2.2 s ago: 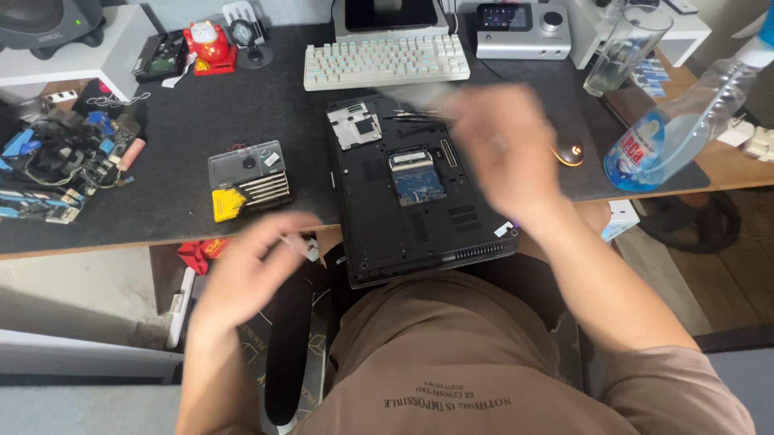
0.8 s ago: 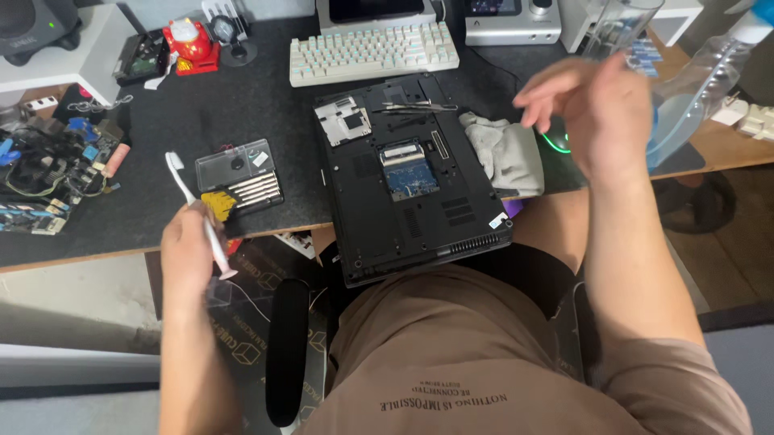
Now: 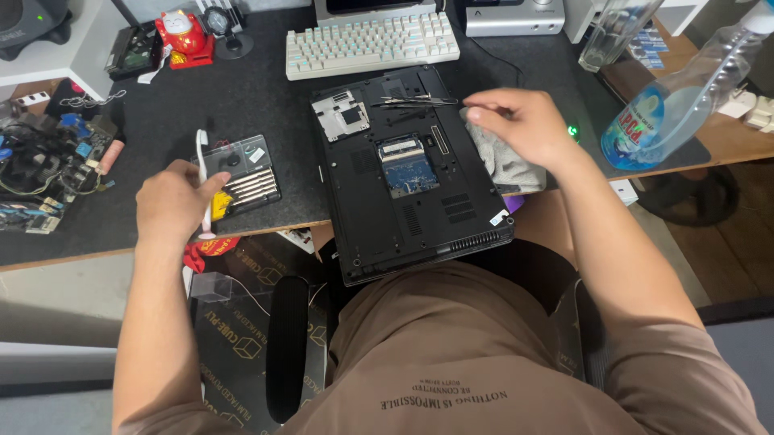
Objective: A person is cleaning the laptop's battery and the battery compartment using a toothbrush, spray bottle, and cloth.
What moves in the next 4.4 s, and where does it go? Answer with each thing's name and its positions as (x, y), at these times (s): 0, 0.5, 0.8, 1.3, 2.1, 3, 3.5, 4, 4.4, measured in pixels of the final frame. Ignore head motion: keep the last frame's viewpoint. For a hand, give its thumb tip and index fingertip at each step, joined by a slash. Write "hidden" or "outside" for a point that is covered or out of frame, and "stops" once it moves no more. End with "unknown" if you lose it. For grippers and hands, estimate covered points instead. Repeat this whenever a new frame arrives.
white and pink toothbrush: (204, 184) (219, 166) (221, 183) stops
grey cloth: (505, 160) (488, 130) (446, 164) (455, 160) (444, 171) (474, 183) (506, 149) (528, 147) (528, 147)
left hand: (228, 179)/(201, 185) (233, 177)/(195, 172) (374, 278)/(356, 230) (404, 275)/(385, 236) (410, 273)/(390, 239) (411, 277)/(397, 234) (398, 272)/(389, 236) (331, 195)/(313, 176) (300, 172)/(305, 185)
right hand: (474, 120)/(469, 110) (487, 150)/(481, 134) (437, 164)/(432, 156) (412, 205)/(395, 186) (437, 202)/(425, 204) (443, 200)/(437, 198) (502, 135)/(490, 135) (501, 126)/(504, 109) (504, 115)/(501, 107)

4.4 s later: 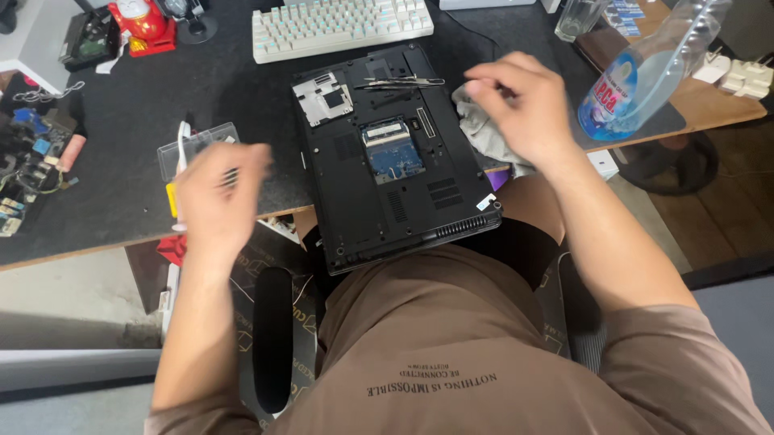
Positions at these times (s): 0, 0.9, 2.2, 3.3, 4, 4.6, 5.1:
black metal tweezers: (405, 81) (386, 78) (390, 82) (381, 90) (387, 92) stops
left hand: (267, 157)/(274, 171) (352, 128)/(349, 124) (324, 138)/(318, 135) (340, 128)/(348, 131) (347, 138)/(353, 138) (345, 140)/(359, 141) (348, 144)/(363, 140)
right hand: (477, 89)/(473, 81) (397, 93)/(403, 89) (379, 90)/(370, 89) (380, 95)/(372, 113) (387, 101)/(379, 119) (393, 97)/(384, 109) (389, 100)/(382, 112)

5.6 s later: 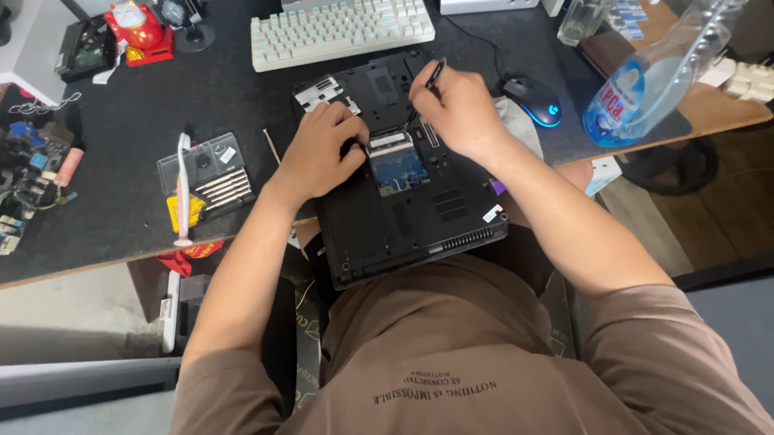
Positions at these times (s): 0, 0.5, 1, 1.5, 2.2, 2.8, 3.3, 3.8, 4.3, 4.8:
grey cloth: (518, 124) (518, 124) (518, 124) (518, 124) (518, 124) (518, 124) (518, 124) (485, 130) (486, 137) (429, 179)
black metal tweezers: (429, 85) (427, 92) (427, 94) (435, 95) (428, 95) (447, 89) (407, 89) (402, 111) stops
laptop RAM stick: (388, 141) (388, 141) (388, 141) (388, 141) (388, 141) (387, 140) (364, 95) (356, 130) (413, 152) (399, 165)
left hand: (358, 152)/(363, 151) (357, 152)/(358, 148) (356, 153)/(359, 150) (357, 154)/(359, 150) (363, 152)/(363, 147) (391, 148)/(376, 146) (360, 101)/(359, 102) (356, 142)/(357, 140) (400, 147)/(410, 160) (397, 153)/(398, 173)
right hand: (426, 96)/(419, 109) (427, 105)/(423, 115) (429, 105)/(422, 117) (440, 95)/(427, 109) (428, 107)/(422, 119) (448, 93)/(439, 90) (402, 99)/(401, 87) (478, 138)/(487, 114) (498, 115)/(488, 114) (419, 145)/(409, 150)

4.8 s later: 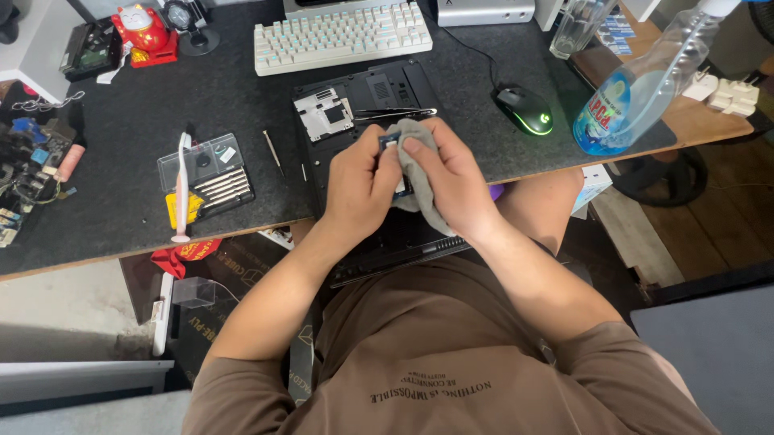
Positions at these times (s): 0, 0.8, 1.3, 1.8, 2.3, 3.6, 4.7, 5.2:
grey cloth: (420, 169) (484, 135) (490, 140) stops
laptop RAM stick: (393, 160) (322, 176) (314, 181) (319, 190) stops
left hand: (392, 151)/(393, 171) (310, 169)/(304, 195) (302, 179)/(303, 200) (309, 186)/(308, 208) stops
right hand: (413, 144)/(403, 148) (500, 101)/(513, 86) (508, 112)/(521, 77) (510, 110)/(515, 87) (511, 108)/(516, 89) (512, 109)/(521, 80) stops

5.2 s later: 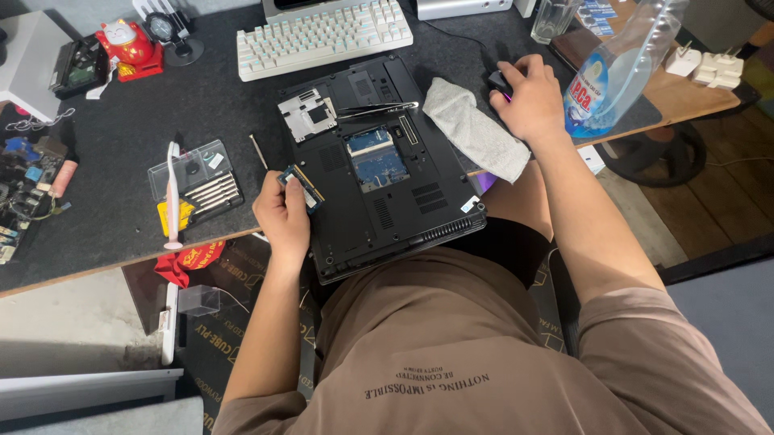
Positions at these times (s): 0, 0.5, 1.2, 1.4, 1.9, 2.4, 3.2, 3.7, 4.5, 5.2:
right hand: (493, 96)/(500, 64) (494, 97)/(501, 63) (494, 95)/(499, 68) (496, 98)/(508, 63) (495, 99)/(508, 75) (493, 96)/(500, 67) (494, 96)/(499, 69) (494, 97)/(502, 67) (493, 96)/(499, 67) (483, 99)/(486, 76)

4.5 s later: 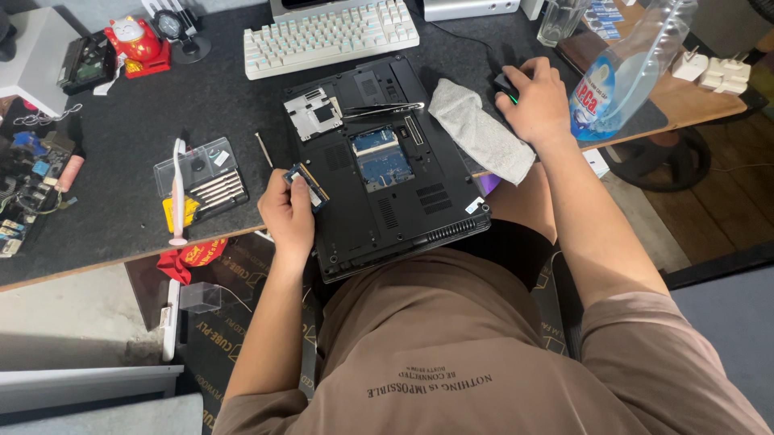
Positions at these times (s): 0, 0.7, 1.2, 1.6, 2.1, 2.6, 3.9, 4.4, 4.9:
grey cloth: (480, 130) (480, 130) (480, 130) (480, 130) (455, 111) (461, 99) (475, 131) stops
laptop RAM stick: (307, 187) (306, 187) (307, 187) (307, 186) (310, 181) (356, 144) (252, 144) (259, 149) (267, 154)
spray bottle of blue cleaner: (626, 74) (626, 74) (626, 74) (626, 74) (626, 74) (626, 74) (626, 74) (626, 73) (529, 101)
left hand: (298, 184)/(297, 207) (299, 183)/(296, 208) (298, 183)/(296, 208) (298, 184)/(297, 208) (303, 177)/(309, 195) (365, 162)/(365, 153) (256, 154)/(253, 171) (296, 169)/(276, 169) (371, 278)/(351, 233)
right hand: (499, 98)/(506, 69) (489, 100)/(492, 78) (499, 91)/(505, 71) (499, 91)/(505, 72) (447, 140)/(451, 101) (484, 85)/(487, 85) (494, 90)/(498, 75) (658, 9)/outside (489, 106)/(451, 68)

